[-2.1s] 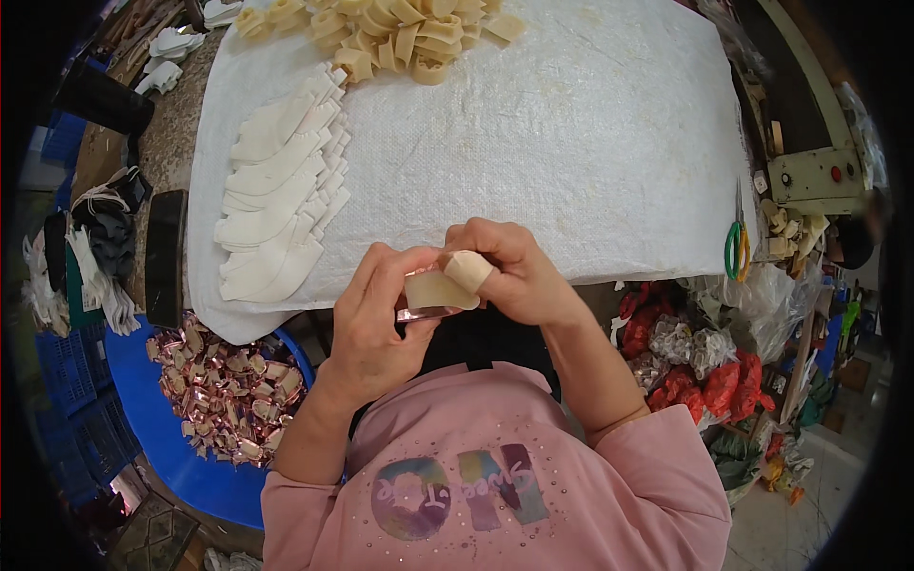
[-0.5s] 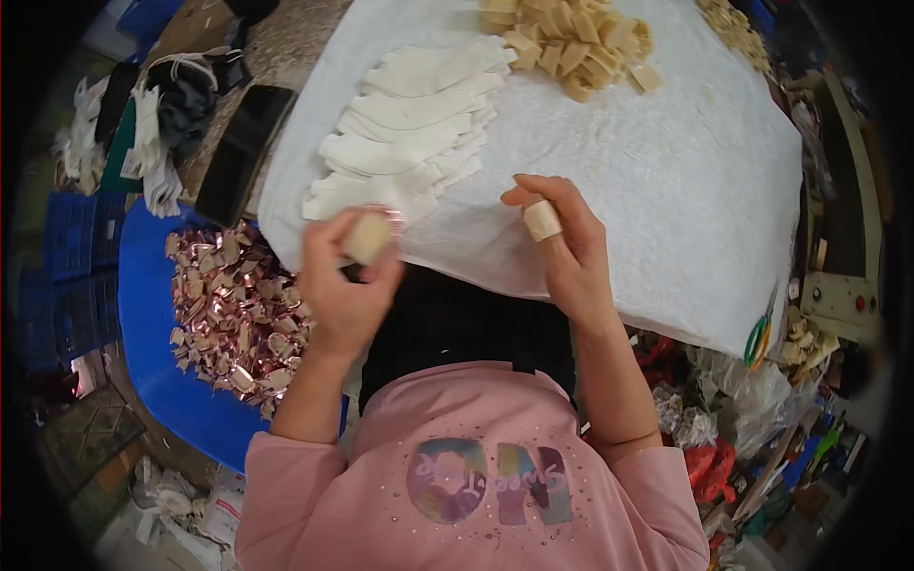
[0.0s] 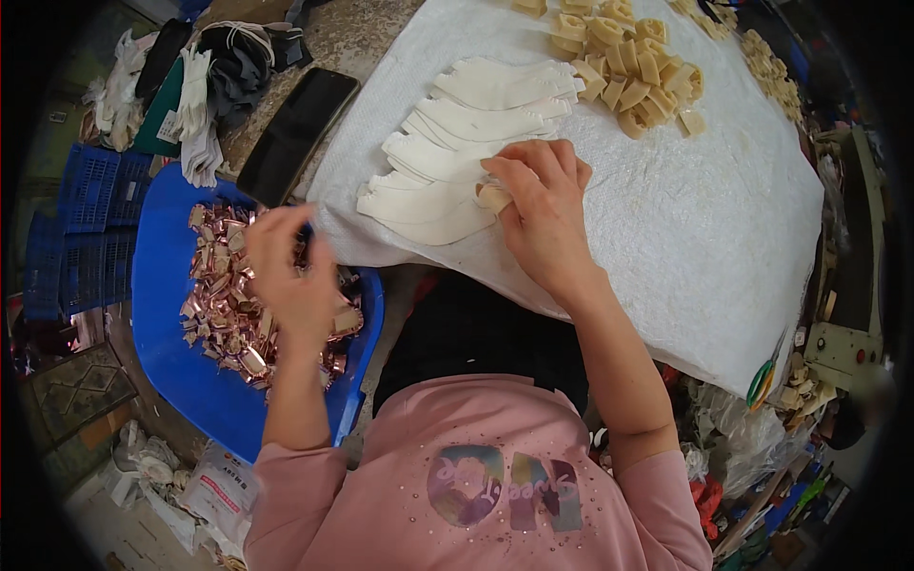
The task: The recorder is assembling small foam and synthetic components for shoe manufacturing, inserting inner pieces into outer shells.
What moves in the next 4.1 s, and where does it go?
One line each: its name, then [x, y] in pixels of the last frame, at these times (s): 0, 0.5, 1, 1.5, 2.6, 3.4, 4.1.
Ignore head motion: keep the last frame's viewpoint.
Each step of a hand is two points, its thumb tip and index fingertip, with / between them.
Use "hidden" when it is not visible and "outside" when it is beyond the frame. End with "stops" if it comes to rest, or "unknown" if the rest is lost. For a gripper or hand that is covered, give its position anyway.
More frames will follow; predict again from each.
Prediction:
curved white-backed pink foil strip: hidden hidden [430, 173] [431, 171] [632, 186] [551, 227] [546, 221]
beige plastic heel block: hidden hidden hidden hidden hidden [645, 111] [642, 186]
left hand: [320, 236]/[309, 208] [444, 214]/[453, 198] [428, 204]/[427, 188] [431, 204]/[428, 186] [423, 202]/[422, 183] [557, 229]/[566, 222] [552, 223]/[563, 221]
right hand: [506, 199]/[492, 169] [475, 167]/[468, 158] [434, 153]/[424, 140] [433, 150]/[425, 137] [658, 161]/[658, 161] [629, 126]/[660, 89] [635, 218]/[662, 182]

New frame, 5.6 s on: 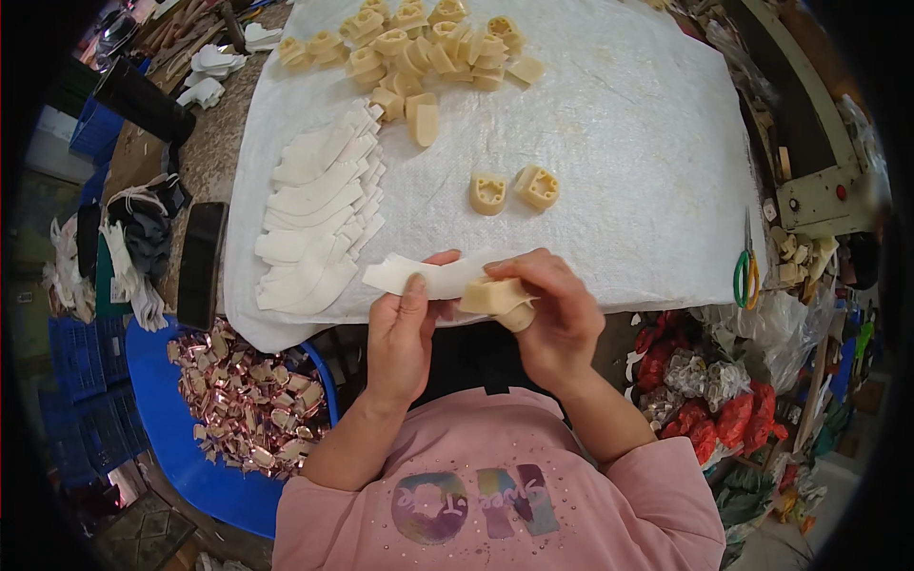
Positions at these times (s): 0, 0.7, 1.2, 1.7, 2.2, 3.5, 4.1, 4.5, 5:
curved white-backed pink foil strip: [428, 278] [421, 299] [422, 287] [441, 296] [446, 312] [478, 310] [464, 329] [465, 337] [449, 304]
beige plastic heel block: [491, 297] [463, 314] [449, 297] [448, 292] [458, 310] [463, 324] [459, 323] [459, 331] [460, 317]
left hand: [417, 274]/[445, 254] [418, 304]/[456, 280] [400, 297]/[420, 281] [428, 302]/[431, 284] [447, 313]/[446, 294] [447, 340]/[450, 330] [450, 332]/[440, 324] [454, 334]/[446, 333] [451, 312]/[442, 303]
right hand: [501, 295]/[509, 261] [476, 314]/[481, 300] [472, 310]/[465, 300] [471, 311]/[467, 309] [471, 323]/[468, 311] [510, 314]/[487, 308] [483, 314]/[465, 297] [461, 316]/[445, 280] [468, 309]/[466, 292]

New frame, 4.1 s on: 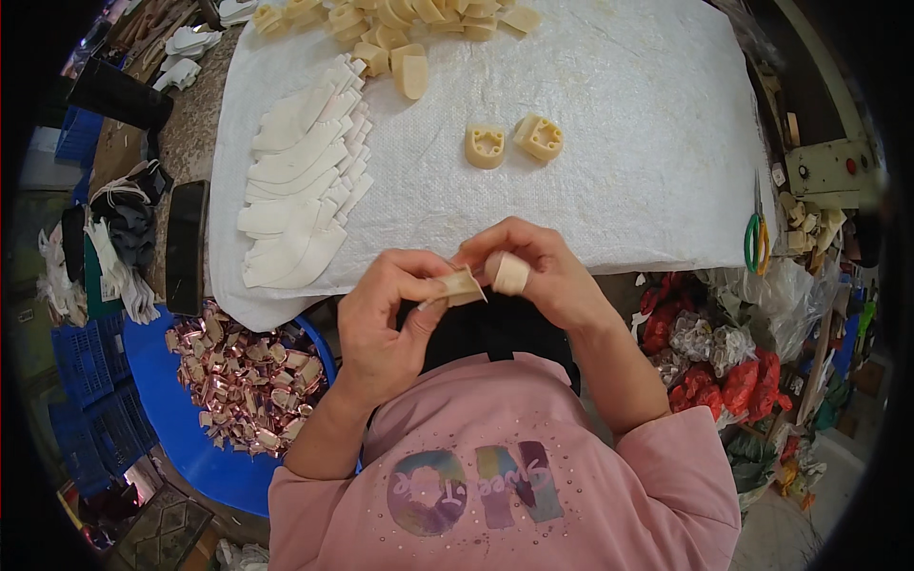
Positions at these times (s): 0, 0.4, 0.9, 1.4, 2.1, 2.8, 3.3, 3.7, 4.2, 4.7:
curved white-backed pink foil strip: [464, 294] [466, 302] [447, 267] [461, 288] [438, 272] [461, 288] [450, 274] [421, 253] [437, 268] [447, 295]
beige plastic heel block: [458, 287] [459, 296] [459, 281] [465, 286] [453, 283] [467, 303] [453, 286] [431, 271] [449, 280] [454, 268]
left hand: [449, 298]/[437, 290] [454, 300]/[444, 299] [448, 276]/[439, 266] [454, 282]/[443, 269] [448, 286]/[462, 227] [445, 308]/[438, 230] [441, 280]/[436, 221] [367, 281]/[405, 196] [439, 316]/[430, 212] [444, 298]/[436, 240]
right hand: [484, 276]/[463, 258] [461, 280]/[441, 241] [467, 271]/[464, 253] [476, 281]/[474, 258] [456, 307]/[447, 252] [453, 296]/[434, 292] [463, 285]/[437, 245] [488, 242]/[465, 213] [458, 252]/[453, 247] [477, 253]/[460, 242]

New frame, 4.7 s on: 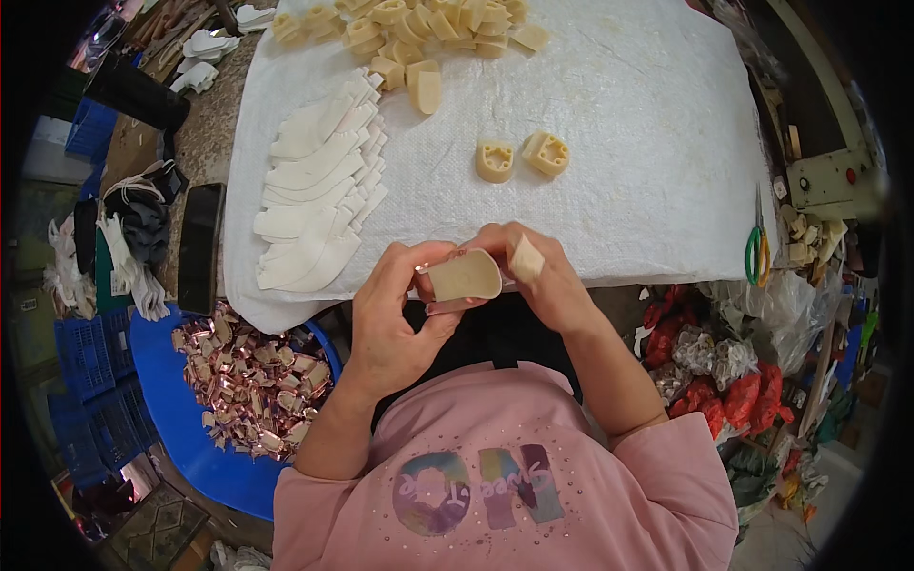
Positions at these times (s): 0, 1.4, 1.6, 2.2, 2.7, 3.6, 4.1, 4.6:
curved white-backed pink foil strip: [456, 303] [454, 296] [467, 294] [205, 397] [289, 273] [289, 273] [285, 261] [353, 278]
beige plastic heel block: [463, 277] [441, 271] [454, 272] [200, 390] hidden hidden hidden hidden
left hand: [453, 305]/[446, 250] [468, 268]/[424, 261] [471, 270]/[426, 261] [214, 380]/[184, 383] [312, 309]/[302, 299] [324, 303]/[316, 289] [326, 302]/[319, 286] [383, 271]/[396, 236]
right hand: [485, 262]/[469, 252] [466, 255]/[441, 234] [465, 261]/[444, 239] [343, 257]/[329, 248] [330, 274]/[333, 265] [334, 279]/[332, 268] [330, 245]/[322, 236] [423, 300]/[422, 285]

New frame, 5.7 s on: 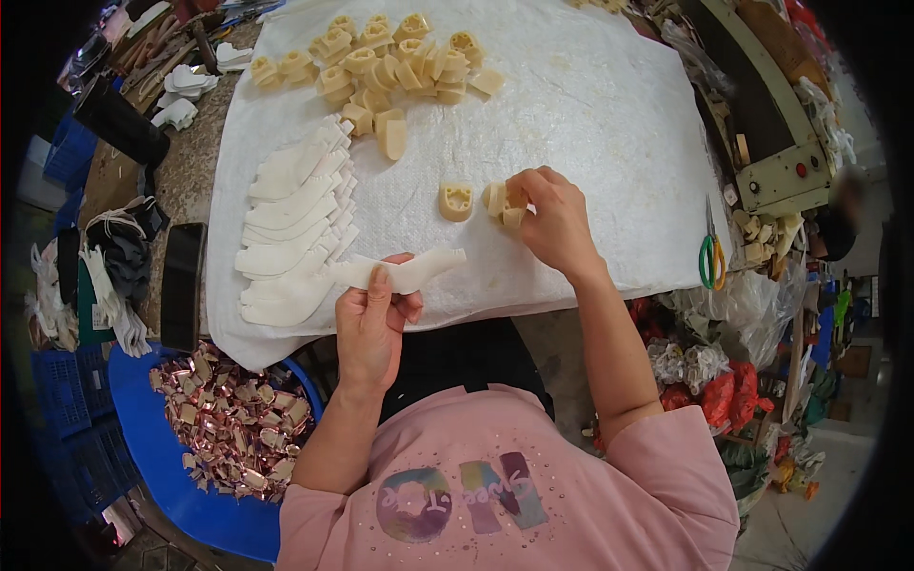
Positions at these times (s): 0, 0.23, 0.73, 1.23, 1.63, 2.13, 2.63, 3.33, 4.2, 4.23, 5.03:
curved white-backed pink foil strip: [400, 271] [410, 264] [412, 256] [393, 289] [393, 300] [394, 289] [415, 297] [422, 312] [448, 297] [449, 295] [445, 332]
beige plastic heel block: [510, 201] [515, 201] [536, 230] [453, 307] [439, 315] [425, 298] [425, 293] [432, 319] [445, 312] [448, 309] [447, 324]
left hand: [380, 268]/[410, 259] [390, 257]/[424, 250] [398, 250]/[425, 234] [392, 289]/[421, 268] [393, 305]/[427, 282] [379, 305]/[394, 279] [408, 312]/[407, 286] [436, 302]/[422, 297] [428, 324]/[431, 323] [429, 323]/[433, 321] [441, 330]/[430, 337]
right hand: [529, 204]/[517, 187] [532, 199]/[523, 185] [546, 241]/[543, 213] [463, 308]/[471, 285] [458, 306]/[453, 294] [450, 307]/[437, 293] [456, 311]/[436, 300] [456, 330]/[429, 319] [482, 296]/[453, 290] [482, 297]/[451, 290] [449, 324]/[428, 285]

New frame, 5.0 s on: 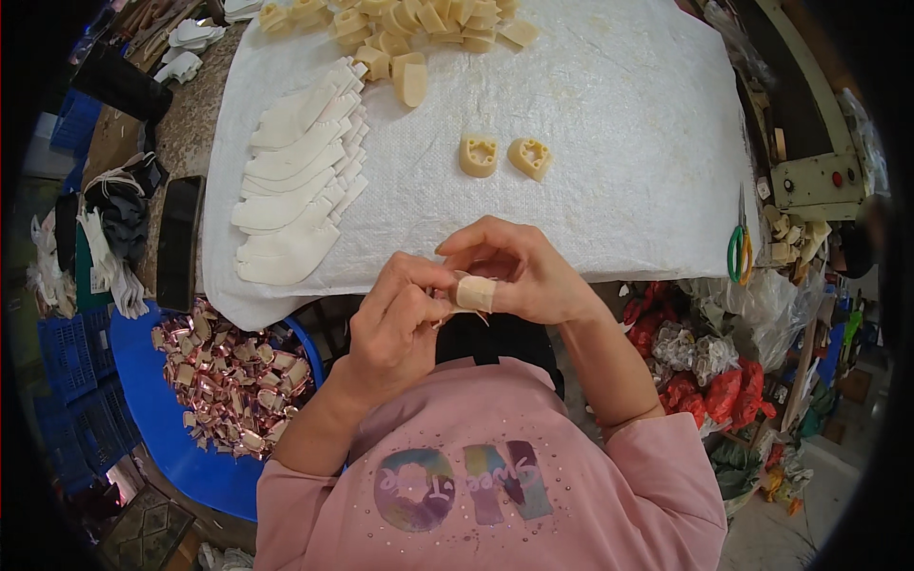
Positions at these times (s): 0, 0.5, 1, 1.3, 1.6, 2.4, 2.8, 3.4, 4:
curved white-backed pink foil strip: [454, 303] [441, 261] [446, 274] [419, 278] [430, 286] [445, 286] [435, 269] [454, 253] [438, 303]
beige plastic heel block: [457, 293] [458, 278] [458, 278] [457, 261] [448, 287] [453, 297] [439, 282] [454, 262] [443, 275]
left hand: [451, 299]/[436, 307] [443, 272]/[435, 259] [449, 275]/[435, 264] [444, 297]/[445, 284] [423, 272]/[441, 220] [427, 291]/[430, 221] [429, 272]/[416, 211] [468, 295]/[417, 209] [458, 289]/[442, 246]
right hand: [460, 293]/[438, 248] [463, 263]/[450, 245] [450, 279]/[459, 259] [460, 274]/[445, 207] [444, 309]/[443, 229] [445, 287]/[413, 268] [452, 276]/[422, 236] [446, 266]/[450, 235] [458, 256]/[454, 250]

